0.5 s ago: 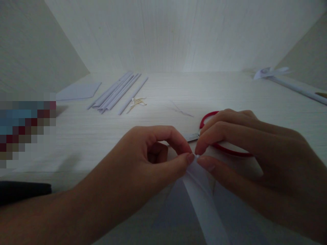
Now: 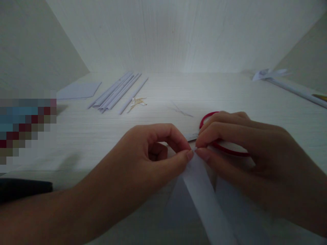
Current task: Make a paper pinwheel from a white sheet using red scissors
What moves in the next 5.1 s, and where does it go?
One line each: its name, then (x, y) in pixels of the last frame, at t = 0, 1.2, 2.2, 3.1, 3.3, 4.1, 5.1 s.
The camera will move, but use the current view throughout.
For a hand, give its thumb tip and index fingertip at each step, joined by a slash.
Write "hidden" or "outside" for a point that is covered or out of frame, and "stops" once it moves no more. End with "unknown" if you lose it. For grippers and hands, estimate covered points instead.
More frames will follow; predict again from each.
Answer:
white paper sheet with diagonal cuts: (207, 201) (225, 152) (211, 180) (201, 179) (198, 184) (201, 179) (206, 189)
left hand: (195, 155)/(193, 163) (190, 140)/(181, 119) (194, 130)/(189, 139) (196, 145)/(196, 148) (191, 145)/(192, 149) (194, 147)/(189, 156) (202, 152)/(204, 161)

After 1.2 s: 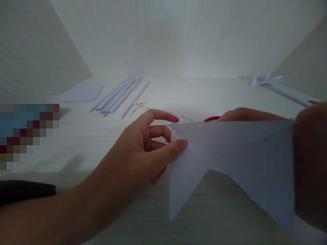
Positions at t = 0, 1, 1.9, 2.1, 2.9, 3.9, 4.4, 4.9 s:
white paper sheet with diagonal cuts: (227, 157) (215, 184) (204, 184) (202, 188) (204, 184) (210, 194) (210, 194) (212, 197)
left hand: (193, 144)/(183, 123) (197, 134)/(193, 143) (199, 149)/(199, 152) (194, 149)/(196, 153) (198, 151)/(193, 160) (205, 157)/(207, 165) (202, 154)/(206, 159) (204, 154)/(205, 162)

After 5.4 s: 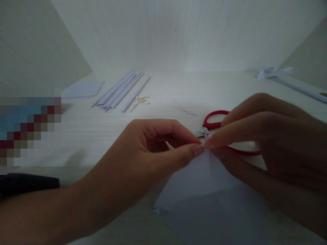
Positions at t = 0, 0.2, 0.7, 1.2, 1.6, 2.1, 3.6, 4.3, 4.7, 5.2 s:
white paper sheet with diagonal cuts: (214, 192) (214, 193) (210, 195) (208, 194) (207, 194) (205, 198) (205, 205) (203, 199) (202, 200) (201, 203)
left hand: (208, 149)/(211, 157) (208, 150)/(211, 156) (207, 150)/(205, 158) (206, 150)/(206, 155) (207, 152)/(205, 157) (207, 151)/(206, 154) (206, 153)/(208, 157) (205, 153)/(205, 156) (207, 160)/(209, 162) (207, 164)/(212, 167)
right hand: (214, 149)/(213, 153) (215, 151)/(212, 156) (216, 150)/(214, 154) (218, 150)/(216, 156) (220, 146)/(218, 150) (214, 147)/(212, 150) (209, 147)/(207, 154) (215, 143)/(210, 149) (214, 154)/(213, 154) (217, 154)/(214, 165)

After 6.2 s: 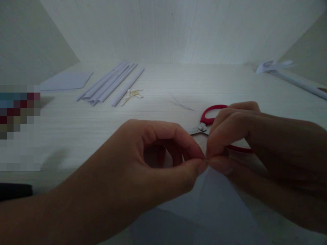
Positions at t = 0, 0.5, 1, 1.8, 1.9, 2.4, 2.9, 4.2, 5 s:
white paper sheet with diagonal cuts: (201, 218) (202, 211) (203, 216) (202, 218) (201, 218) (201, 213) (197, 210) (198, 210) hidden
left hand: (208, 168)/(209, 173) (207, 164)/(207, 170) (206, 169)/(210, 176) (203, 170)/(209, 172) (203, 173)/(208, 174) (212, 175)/(206, 174) (203, 166)/(203, 169) (207, 165)/(218, 172) (216, 172)/(223, 179)
right hand: (212, 158)/(216, 171) (221, 158)/(214, 162) unknown

